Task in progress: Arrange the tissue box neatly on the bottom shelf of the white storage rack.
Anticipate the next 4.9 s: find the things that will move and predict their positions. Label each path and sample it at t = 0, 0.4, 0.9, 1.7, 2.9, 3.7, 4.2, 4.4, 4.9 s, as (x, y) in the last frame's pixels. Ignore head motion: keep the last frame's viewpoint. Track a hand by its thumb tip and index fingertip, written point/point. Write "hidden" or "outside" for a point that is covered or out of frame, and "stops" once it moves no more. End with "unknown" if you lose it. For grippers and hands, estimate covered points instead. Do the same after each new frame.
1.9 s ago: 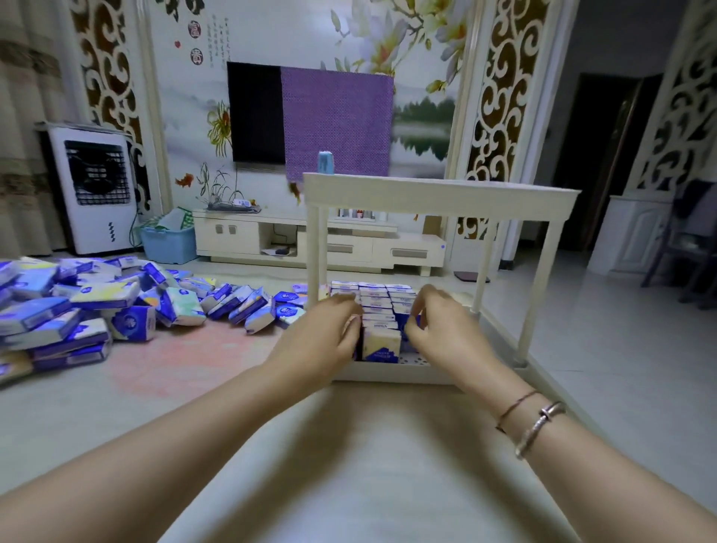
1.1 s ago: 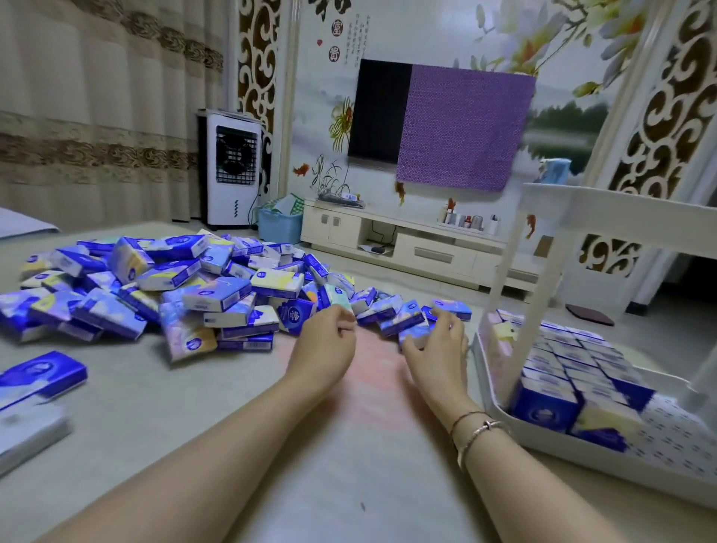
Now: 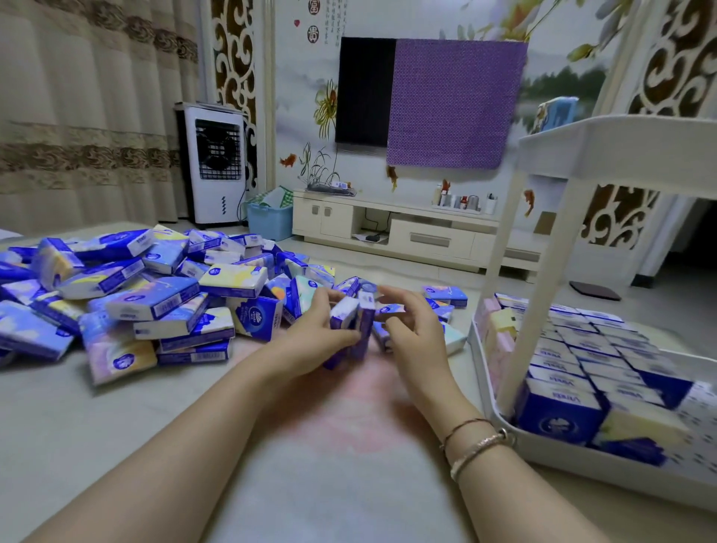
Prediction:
bunch of blue and lilac tissue packs: (352, 326) (351, 339) (343, 326) (358, 323) (650, 452) (689, 425) (658, 417) (659, 416) (709, 439)
left hand: (363, 333)/(353, 303) (378, 350)/(371, 330) (369, 305)/(357, 297) (340, 330)/(348, 278) outside/(640, 374) (671, 446)/(646, 359) (595, 406)/(627, 342) (594, 407)/(617, 337) (638, 433)/(629, 341)
right hand: (391, 324)/(371, 289) (402, 325)/(382, 299) (379, 333)/(393, 307) (353, 360)/(364, 317) (662, 504)/(610, 365) (669, 446)/(691, 398) (663, 434)/(634, 420) (662, 446)/(621, 415) outside

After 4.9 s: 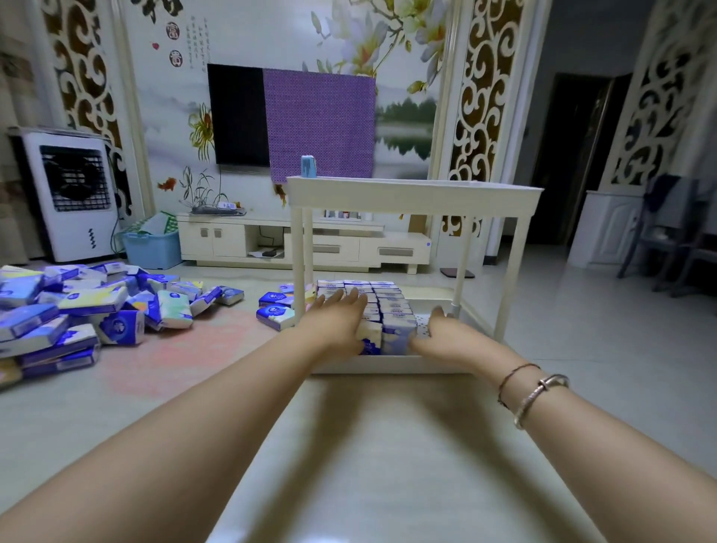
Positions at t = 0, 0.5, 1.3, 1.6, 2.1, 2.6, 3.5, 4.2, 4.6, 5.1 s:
pale green tissue pack: (174, 309) (174, 309) (175, 302) (189, 315) (194, 334) (189, 351) (372, 331) (366, 339) (371, 340) (363, 340)
dark blue tissue pack: (276, 299) (276, 299) (265, 299) (225, 323) (223, 329) (219, 340) (410, 309) (396, 336) stops
blue and mint tissue pack: (276, 317) (276, 317) hidden hidden (206, 340) (193, 353) (270, 404) stops
left hand: (361, 338)/(363, 291) (200, 349)/(231, 332) (190, 321)/(183, 311) (193, 322)/(177, 310) (204, 328)/(187, 322) (210, 362)/(189, 338) (370, 321)/(368, 304) (358, 335)/(370, 320) (363, 338)/(372, 322) (319, 364)/(327, 345)
right hand: (413, 334)/(435, 314) (257, 348)/(260, 353) (247, 316)/(265, 306) (215, 332)/(233, 321) (216, 345)/(230, 314) (216, 354)/(231, 329) (411, 313)/(414, 304) (405, 343)/(411, 309) (403, 356)/(396, 314) (382, 382)/(368, 364)

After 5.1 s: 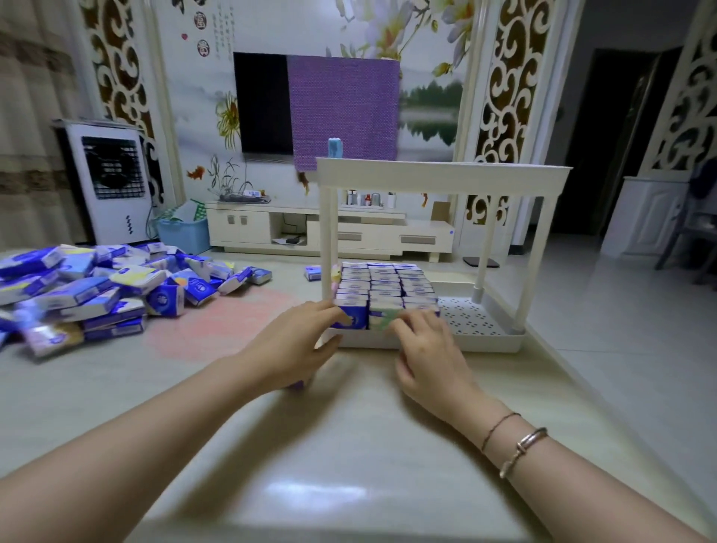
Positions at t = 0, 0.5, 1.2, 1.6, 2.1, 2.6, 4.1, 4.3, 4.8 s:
blue and mint tissue pack: (296, 384) (274, 349) (442, 265) (432, 270) hidden hidden hidden hidden hidden
blue and cream tissue pack: hidden hidden hidden hidden hidden hidden (314, 271) (379, 264) (448, 279)
pair of blue and purple tissue packs: hidden hidden hidden hidden hidden hidden (278, 300) (342, 296) (414, 253)
left hand: (343, 335)/(351, 319) (297, 368)/(297, 328) (405, 270)/(403, 267) (398, 276)/(397, 269) (335, 292)/(353, 286) (66, 350)/(32, 312) (289, 316)/(278, 286) (349, 310)/(328, 293) (415, 257)/(405, 249)
right hand: (403, 355)/(390, 338) (307, 341)/(315, 335) (454, 276)/(445, 255) (426, 285)/(442, 261) (387, 265)/(377, 264) (164, 332)/(166, 307) (314, 294)/(308, 273) (381, 280)/(383, 273) (459, 265)/(459, 265)

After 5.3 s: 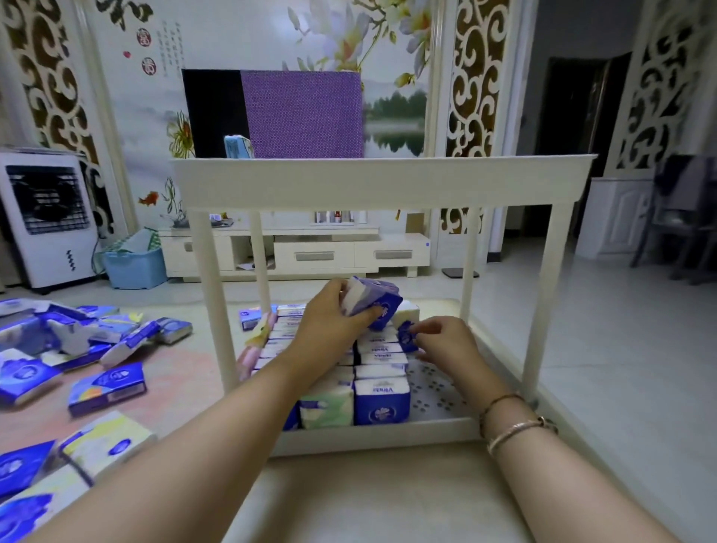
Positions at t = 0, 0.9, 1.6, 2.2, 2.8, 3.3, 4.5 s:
pair of blue and purple tissue packs: (371, 302) (431, 326) (410, 331) stops
pair of blue and pastel tissue packs: (20, 467) (20, 467) (20, 467) (20, 467) (20, 467) (87, 437) (82, 422)
pair of yellow and blue tissue packs: (74, 470) (74, 470) (74, 470) (74, 470) (74, 470) (58, 488) outside
left hand: (382, 303)/(366, 288) (392, 328)/(389, 313) (388, 328)/(388, 310) (370, 307)/(375, 295) (65, 452)/(93, 415) outside outside/(13, 417)
right hand: (419, 339)/(410, 327) (432, 314)/(438, 290) (400, 352)/(418, 343) (413, 350)/(441, 334) (214, 446)/(230, 463) (94, 460)/(72, 439) outside

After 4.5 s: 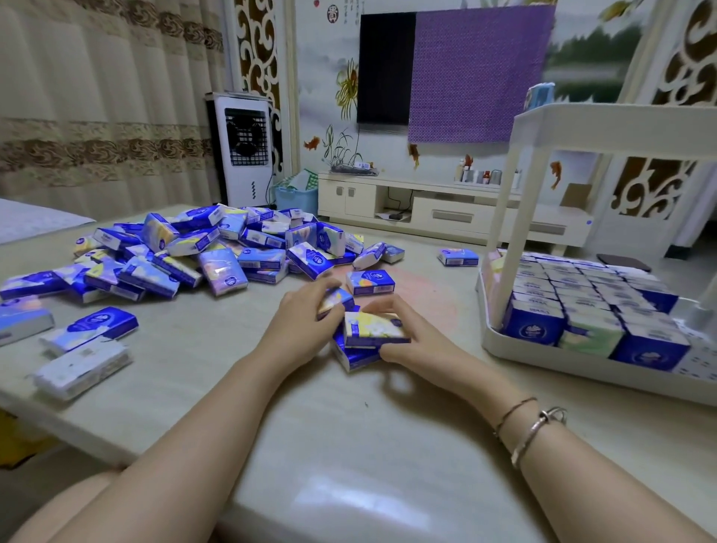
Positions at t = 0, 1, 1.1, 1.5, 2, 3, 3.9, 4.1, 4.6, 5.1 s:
pair of blue and pastel tissue packs: (335, 303) (430, 313) (470, 301) (593, 254) (600, 265) (707, 281) (682, 340) (680, 335) (698, 347) (698, 347)
pair of yellow and blue tissue packs: (369, 338) (533, 338) (588, 339) outside (667, 323) outside hidden hidden hidden hidden
left hand: (342, 305)/(343, 283) (452, 330)/(441, 300) (501, 310)/(498, 283) (641, 257)/(622, 230) (636, 266)/(625, 243) outside/(699, 268) (638, 296)/(633, 274) (642, 295)/(640, 279) (647, 286)/(637, 271) (633, 286)/(621, 276)
right hand: (382, 351)/(362, 313) (534, 328)/(543, 346) (601, 312)/(603, 341) outside (675, 271)/(683, 292) outside (663, 341)/(688, 305) (650, 339)/(665, 315) (696, 287)/(698, 311) (691, 274)/(640, 301)

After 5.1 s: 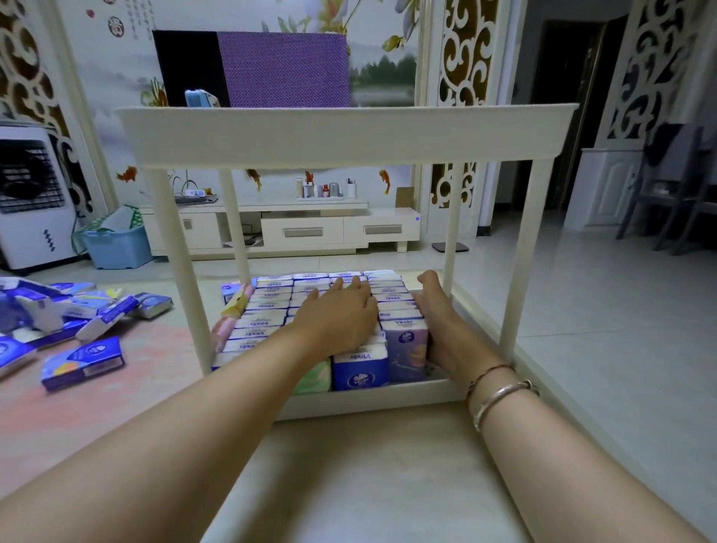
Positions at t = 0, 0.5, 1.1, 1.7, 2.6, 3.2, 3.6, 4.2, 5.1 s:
bunch of light blue tissue packs: hidden hidden hidden outside (13, 409) (21, 366) (13, 370) (61, 398) (88, 467)
left hand: (369, 295)/(369, 284) (290, 307)/(304, 276) outside outside outside outside outside (79, 423)/(29, 349) (75, 524)/(94, 405)
right hand: (413, 271)/(383, 306) (352, 278)/(347, 258) outside outside (16, 452)/(43, 385) (63, 378)/(76, 359) (15, 401)/outside (143, 391)/(85, 369) (104, 488)/(80, 466)

